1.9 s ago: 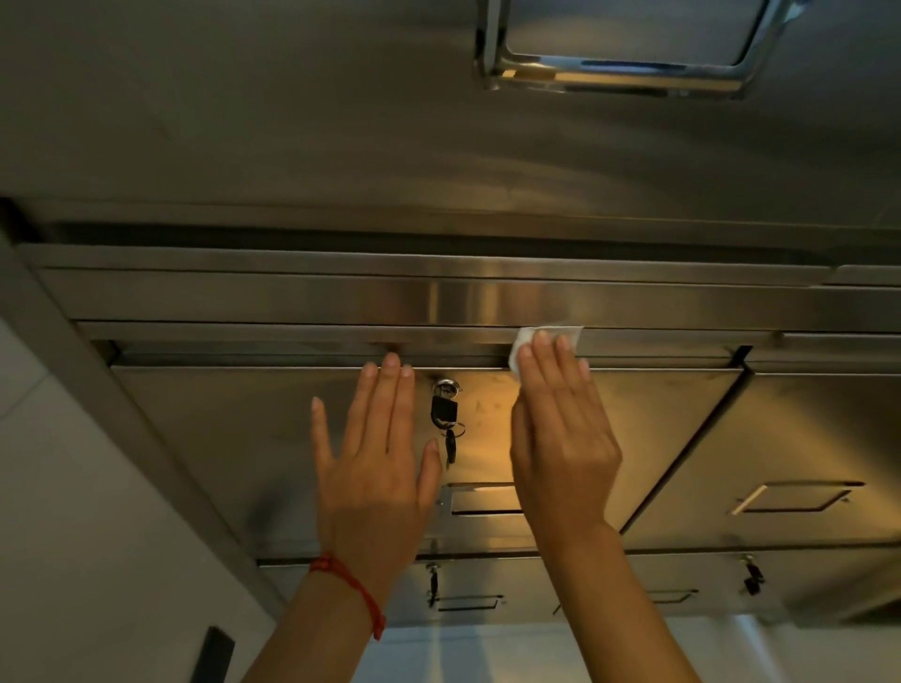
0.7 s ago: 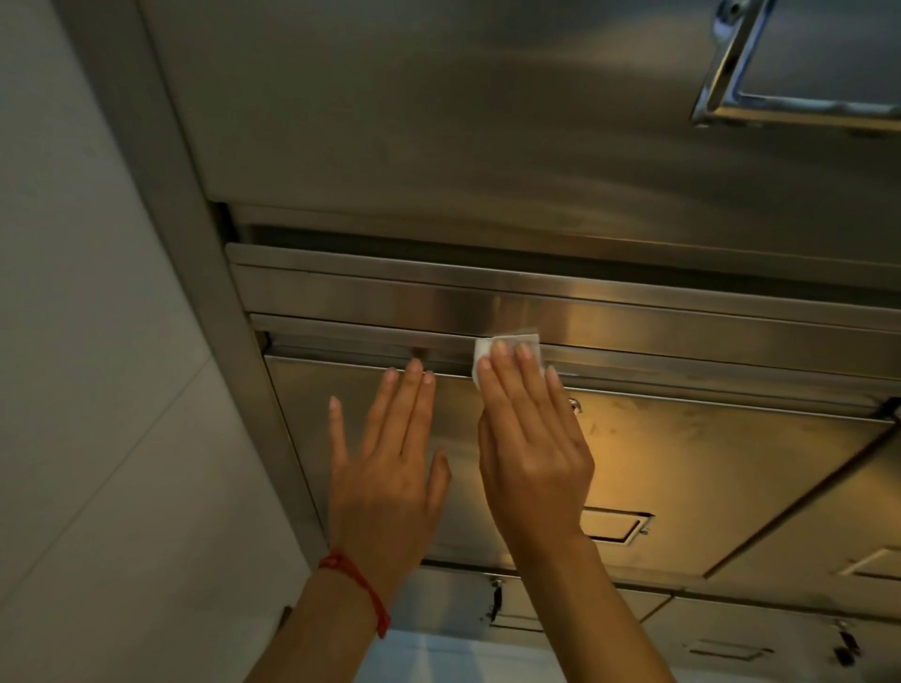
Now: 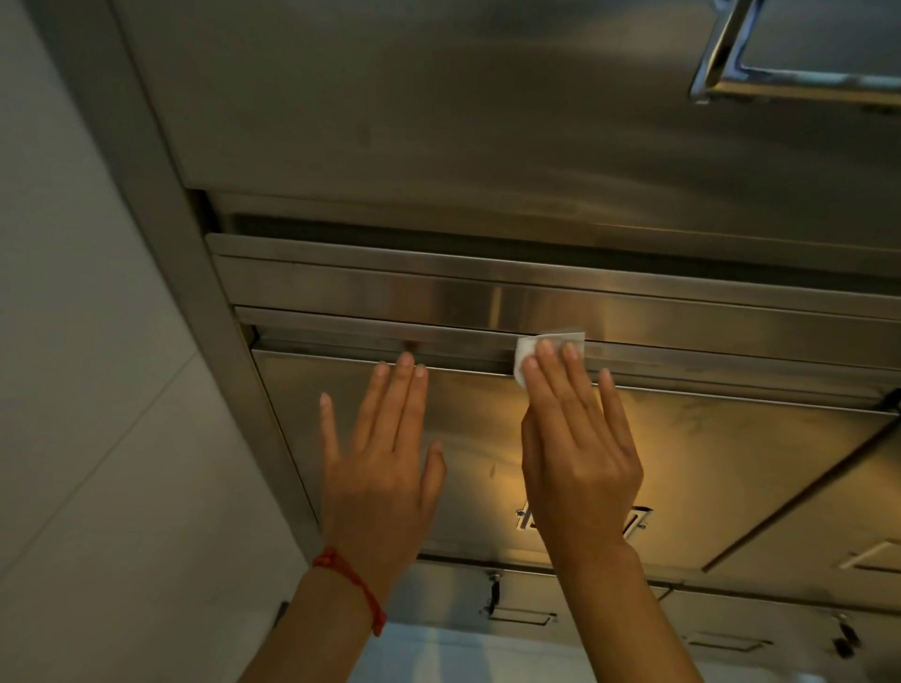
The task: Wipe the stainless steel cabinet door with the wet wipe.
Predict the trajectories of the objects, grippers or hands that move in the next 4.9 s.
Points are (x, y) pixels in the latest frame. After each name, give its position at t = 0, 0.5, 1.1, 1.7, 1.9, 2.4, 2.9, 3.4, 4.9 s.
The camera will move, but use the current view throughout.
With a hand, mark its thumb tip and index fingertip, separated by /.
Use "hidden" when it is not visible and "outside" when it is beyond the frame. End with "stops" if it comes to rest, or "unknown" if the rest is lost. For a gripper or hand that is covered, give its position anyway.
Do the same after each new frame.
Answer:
folded white wet wipe: (549, 356) (505, 353) (412, 343) (347, 337) (348, 338) (421, 346) (493, 352) (577, 361) (711, 376)
left hand: (431, 434)/(410, 369) (406, 431)/(381, 365) (345, 432)/(322, 364) (347, 423)/(314, 368) (343, 424)/(314, 366) (372, 429)/(342, 366) (430, 435)/(404, 369) (444, 431)/(415, 366) (446, 425)/(412, 360)
right hand: (539, 392)/(536, 352) (492, 390)/(491, 348) (409, 381)/(395, 341) (346, 368)/(331, 334) (354, 367)/(331, 332) (426, 375)/(408, 337) (494, 383)/(480, 345) (575, 395)/(566, 354) (701, 414)/(700, 374)

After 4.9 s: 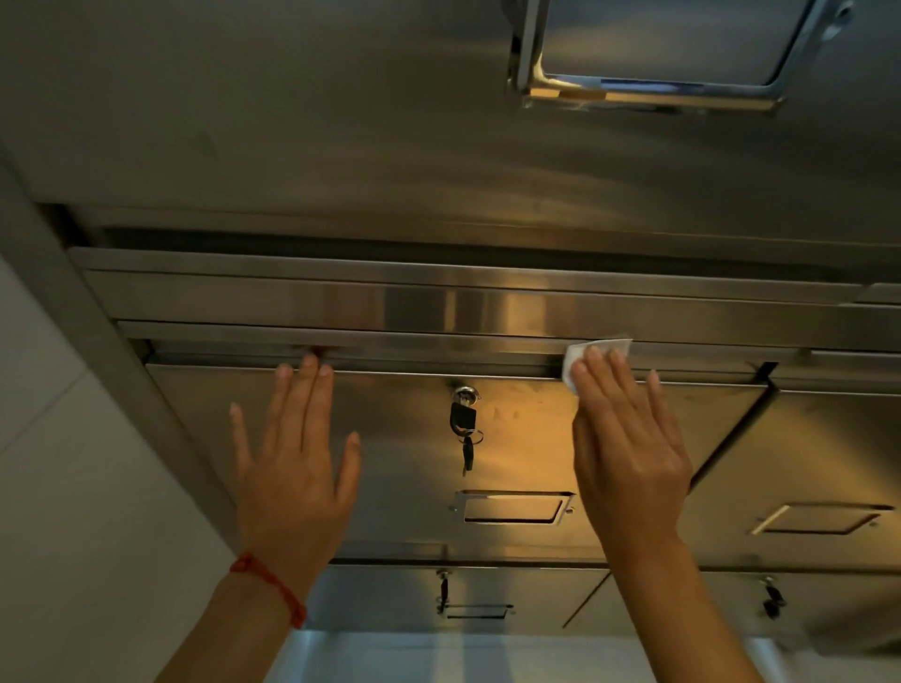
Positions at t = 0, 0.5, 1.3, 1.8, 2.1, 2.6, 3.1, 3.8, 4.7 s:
folded white wet wipe: (595, 362) (639, 365) (466, 353) (389, 353) (355, 354) (349, 357) (375, 375) (471, 390) (776, 563)
left hand: (350, 426)/(317, 365) (352, 428)/(320, 366) (350, 432)/(321, 367) (350, 436)/(323, 371) (350, 422)/(322, 374) (357, 428)/(325, 380) (350, 447)/(329, 371) (395, 483)/(379, 418) (691, 646)/(653, 559)
right hand: (590, 398)/(586, 360) (620, 398)/(629, 362) (453, 389)/(449, 350) (384, 388)/(371, 346) (351, 388)/(338, 347) (346, 390)/(337, 352) (376, 415)/(370, 372) (468, 463)/(459, 396) (795, 611)/(775, 564)

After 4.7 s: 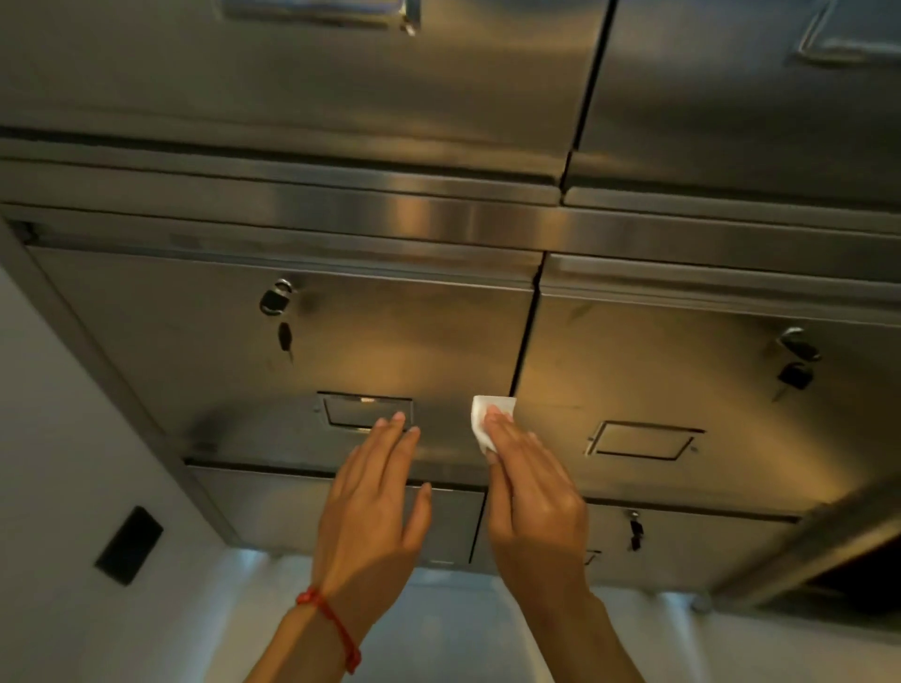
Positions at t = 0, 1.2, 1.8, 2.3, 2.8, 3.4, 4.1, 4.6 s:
folded white wet wipe: (491, 418) (488, 513) (475, 502) (460, 488) (453, 487) (449, 486) (448, 485) (433, 485)
left hand: (426, 486)/(416, 424) (442, 538)/(436, 500) (427, 530)/(425, 497) (405, 522)/(400, 487) stops
right hand: (496, 454)/(491, 419) (486, 536)/(492, 510) (470, 519)/(474, 501) (457, 502)/(455, 485) (450, 500)/(448, 484) (448, 499)/(446, 482) (443, 498)/(444, 481) (432, 499)/(429, 480)

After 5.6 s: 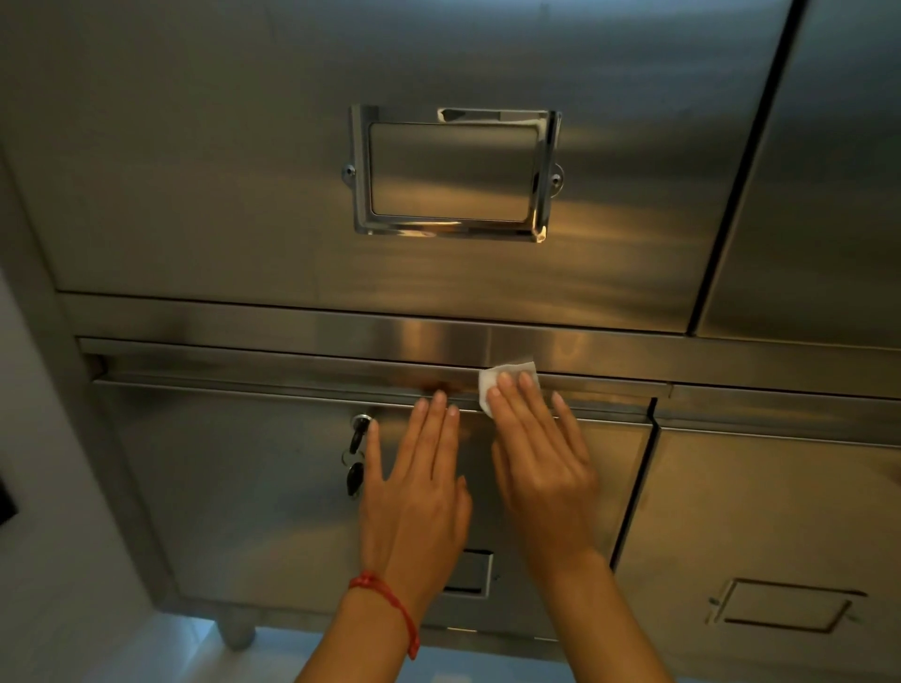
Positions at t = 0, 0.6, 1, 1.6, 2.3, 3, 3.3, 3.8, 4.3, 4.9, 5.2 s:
folded white wet wipe: (508, 386) (509, 387) (499, 385) (482, 384) (413, 380) (437, 382) (448, 381) (375, 373) (349, 372) (323, 369) (319, 369)
left hand: (456, 477)/(441, 416) (452, 470)/(435, 413) (453, 469)/(437, 415) (391, 468)/(369, 416) (357, 451)/(333, 396) (359, 449)/(331, 392) (359, 450)/(331, 393) (355, 452)/(330, 394) (344, 450)/(316, 393) (313, 438)/(288, 391) (306, 436)/(283, 391)
right hand: (512, 414)/(502, 381) (508, 413)/(501, 382) (498, 412)/(490, 379) (480, 415)/(475, 376) (405, 409)/(404, 375) (438, 410)/(428, 379) (445, 410)/(436, 379) (384, 401)/(362, 374) (366, 399)/(343, 377) (342, 399)/(316, 379) (341, 394)/(311, 374)

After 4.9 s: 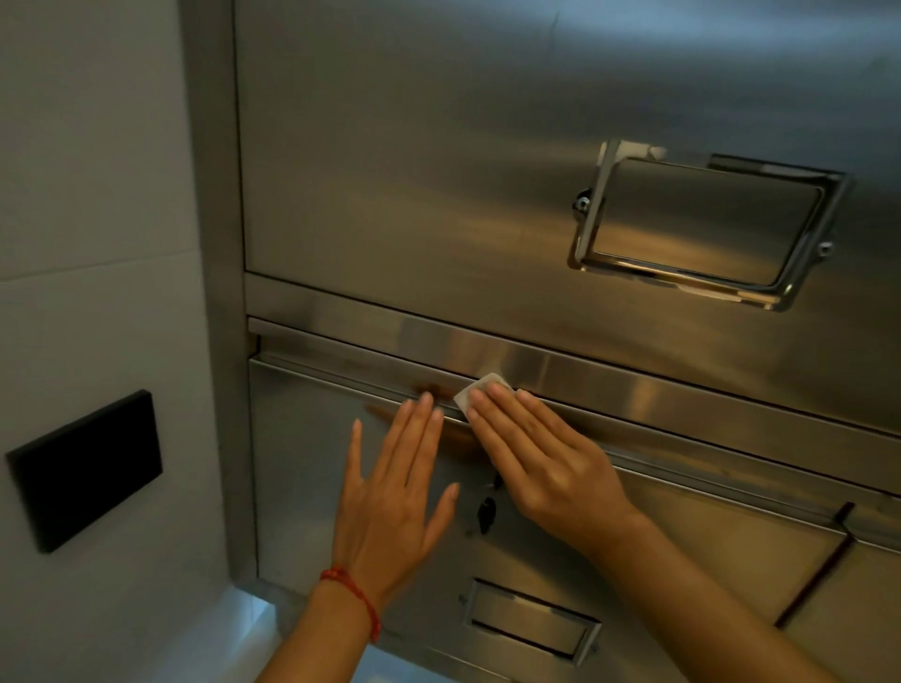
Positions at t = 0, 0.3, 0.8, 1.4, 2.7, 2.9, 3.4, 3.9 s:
folded white wet wipe: (483, 396) (477, 394) (432, 382) (390, 370) (418, 381) (447, 390) (499, 405) (553, 422)
left hand: (456, 464)/(428, 407) (448, 461)/(422, 406) (412, 445)/(386, 392) (375, 435)/(352, 395) (404, 439)/(376, 390) (422, 444)/(395, 393) (447, 452)/(416, 398) (473, 468)/(446, 405)
right hand: (502, 432)/(470, 404) (499, 426)/(466, 398) (457, 409)/(423, 386) (413, 398)/(382, 378) (450, 408)/(415, 388) (477, 418)/(442, 393) (525, 432)/(491, 410) (581, 449)/(549, 419)

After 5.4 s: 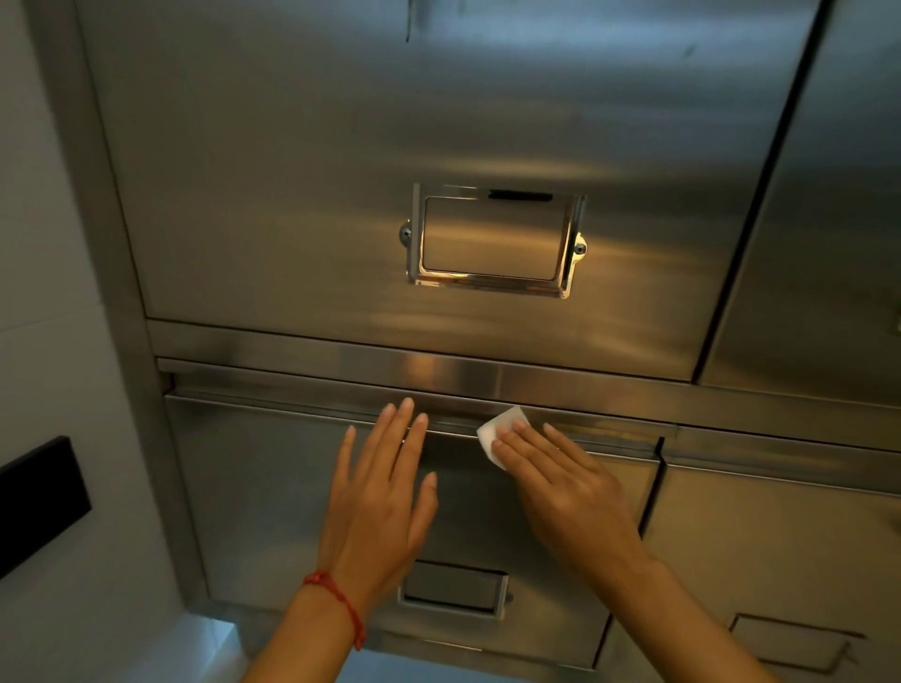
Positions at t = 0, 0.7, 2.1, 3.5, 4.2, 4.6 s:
folded white wet wipe: (504, 435) (501, 414) hidden hidden hidden hidden
left hand: (432, 454)/(414, 419) (452, 428)/(441, 385) unknown
right hand: (526, 490)/(501, 443) (520, 443)/(500, 410) unknown

